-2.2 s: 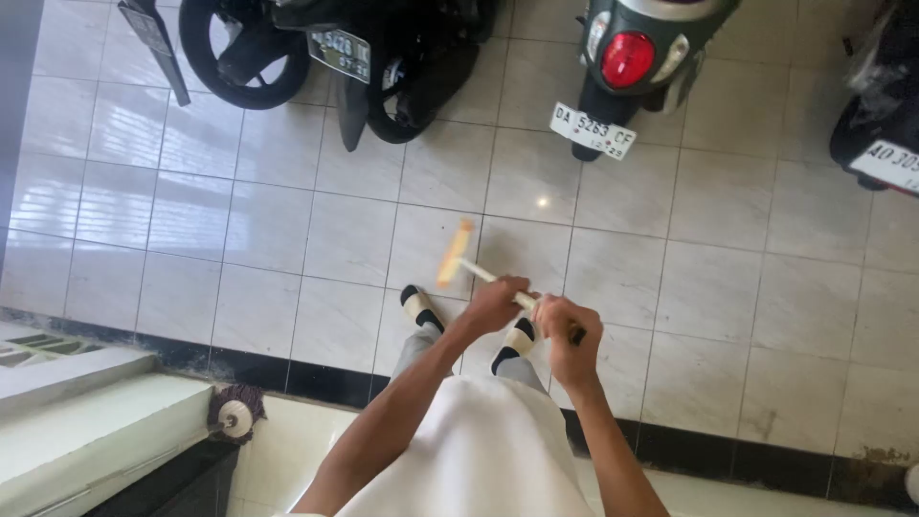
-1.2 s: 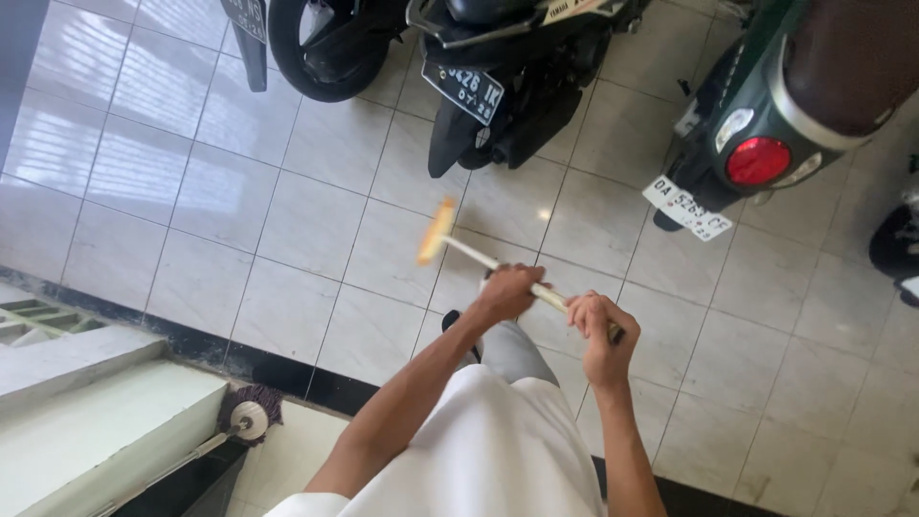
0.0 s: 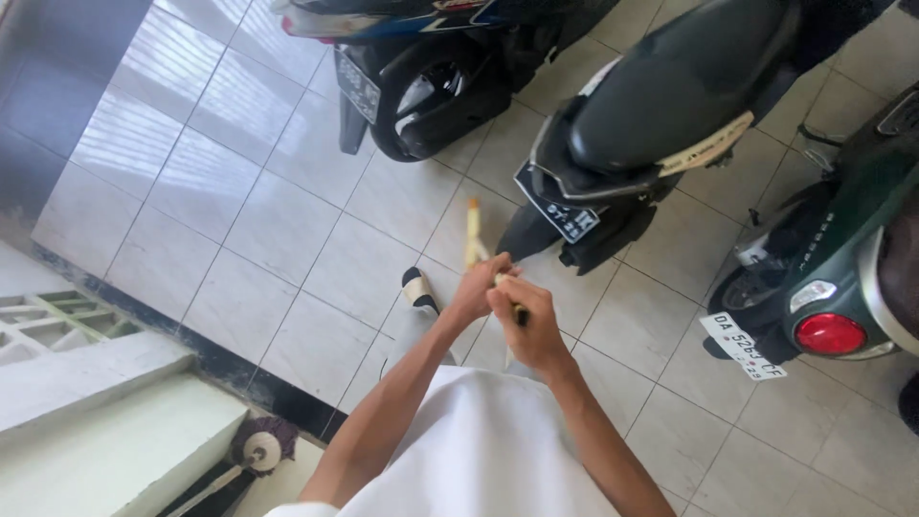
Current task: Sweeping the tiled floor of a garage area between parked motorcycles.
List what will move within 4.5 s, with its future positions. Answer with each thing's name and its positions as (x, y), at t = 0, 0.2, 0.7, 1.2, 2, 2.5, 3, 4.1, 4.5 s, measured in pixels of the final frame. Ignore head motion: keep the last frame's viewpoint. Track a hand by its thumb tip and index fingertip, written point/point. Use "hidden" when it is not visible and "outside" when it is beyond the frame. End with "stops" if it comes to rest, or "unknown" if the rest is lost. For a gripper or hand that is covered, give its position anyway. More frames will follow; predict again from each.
broom with orange bristles and cream handle: (480, 253) (470, 212) (290, 179) (165, 133) outside outside outside outside outside
left hand: (521, 277)/(502, 276) (480, 250)/(466, 249) (361, 230)/(356, 224) (248, 171)/(240, 166) (134, 9)/(130, 21) outside outside outside outside
right hand: (493, 294)/(498, 306) (397, 261)/(419, 270) (333, 216)/(341, 232) (133, 155)/(153, 150) outside outside outside outside outside

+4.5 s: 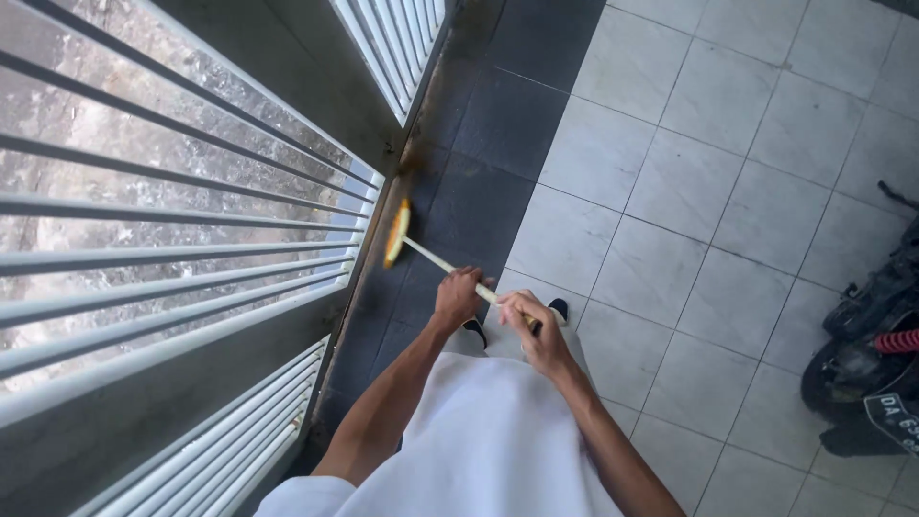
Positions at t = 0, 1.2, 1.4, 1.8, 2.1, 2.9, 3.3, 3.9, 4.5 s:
broom with orange bristles and cream handle: (432, 257) (568, 277) (664, 288) (639, 242) (564, 203) (824, 104) (641, 56) outside outside
left hand: (491, 280)/(479, 283) (603, 314)/(602, 310) (671, 332)/(666, 326) (630, 288)/(621, 283) (580, 254)/(575, 250) (791, 174)/(761, 173) (651, 133)/(650, 134) (877, 48)/(876, 40) (759, 13)/(742, 14)
right hand: (505, 310)/(503, 324) (713, 321)/(694, 352) (771, 336)/(747, 359) (700, 300)/(688, 305) (672, 280)/(653, 274) (831, 111)/(821, 145) (761, 77)/(734, 98) outside outside

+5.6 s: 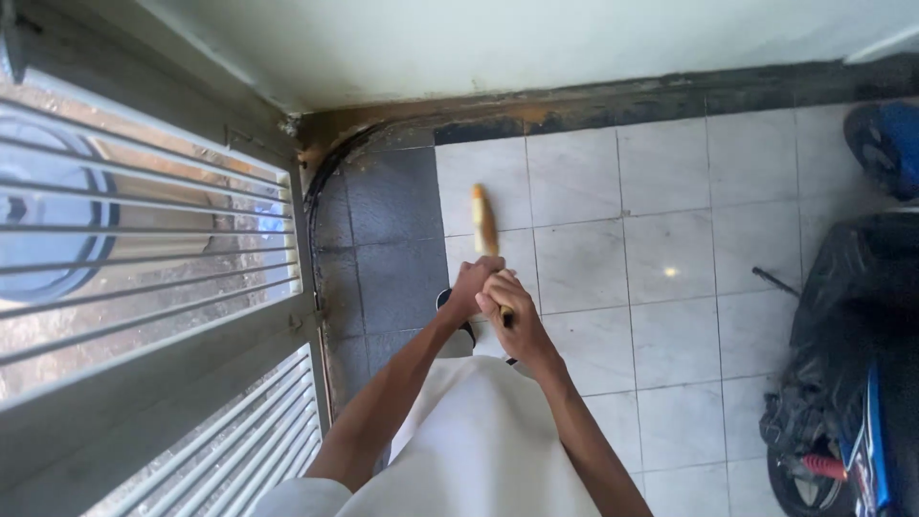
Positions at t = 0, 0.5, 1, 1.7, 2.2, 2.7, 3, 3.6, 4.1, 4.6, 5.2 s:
broom with orange bristles and cream handle: (487, 246) (434, 269) (733, 459) outside outside outside outside outside outside outside outside
left hand: (514, 286)/(502, 282) (513, 302)/(499, 292) (562, 340)/(545, 332) (612, 345)/(595, 334) (769, 395)/(750, 381) outside outside outside outside outside outside
right hand: (473, 297)/(494, 309) (601, 306)/(579, 323) outside outside outside outside outside outside outside outside outside

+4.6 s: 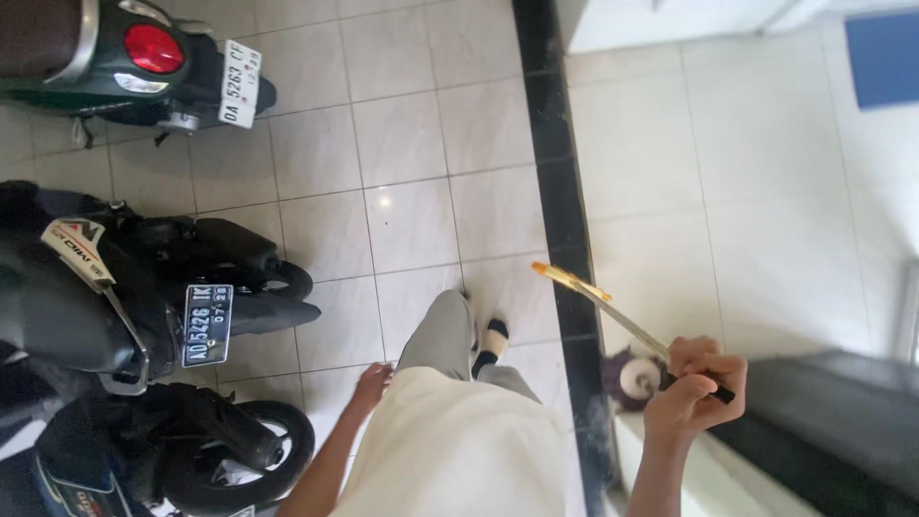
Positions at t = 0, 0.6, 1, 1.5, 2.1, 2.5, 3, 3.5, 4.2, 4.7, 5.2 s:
broom with orange bristles and cream handle: (625, 320) outside outside outside outside outside outside outside outside outside outside
left hand: (393, 359)/(396, 365) (427, 220)/(426, 224) (408, 36)/(412, 49) outside/(398, 17) outside outside outside outside outside outside outside
right hand: (706, 381)/(697, 367) outside outside outside outside outside outside outside outside outside outside

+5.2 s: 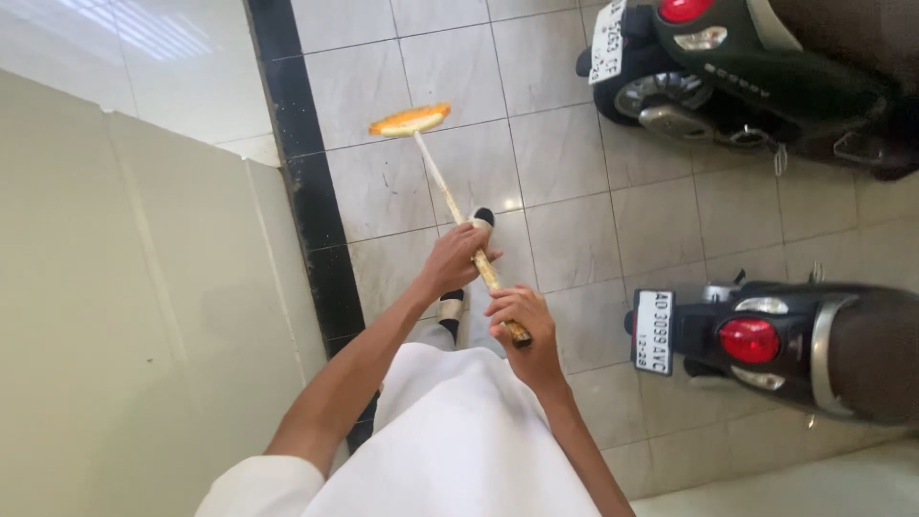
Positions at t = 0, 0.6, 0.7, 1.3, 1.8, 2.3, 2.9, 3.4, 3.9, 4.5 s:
broom with orange bristles and cream handle: (444, 191) (386, 231) (384, 167) outside (254, 32) outside outside outside outside outside
left hand: (500, 257)/(476, 252) (417, 192)/(419, 192) (429, 157)/(428, 160) outside/(372, 2) (302, 27)/(308, 42) outside outside outside outside outside
right hand: (486, 326)/(497, 325) (398, 153)/(412, 174) (406, 120)/(411, 135) outside outside outside outside outside outside outside

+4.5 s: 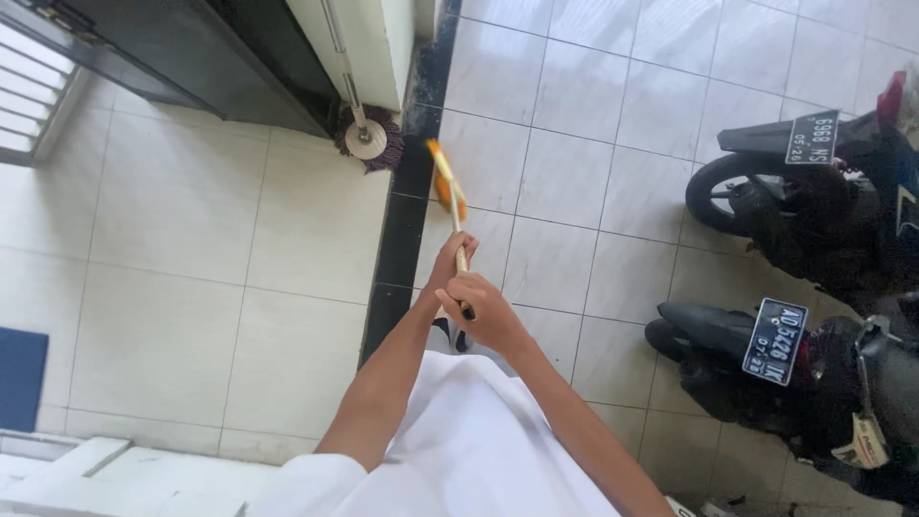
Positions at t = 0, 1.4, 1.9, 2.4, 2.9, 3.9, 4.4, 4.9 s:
broom with orange bristles and cream handle: (455, 215) outside outside outside outside outside outside outside
left hand: (475, 242)/(468, 248) outside outside outside outside outside outside outside
right hand: (438, 292)/(460, 307) outside outside outside outside outside outside outside

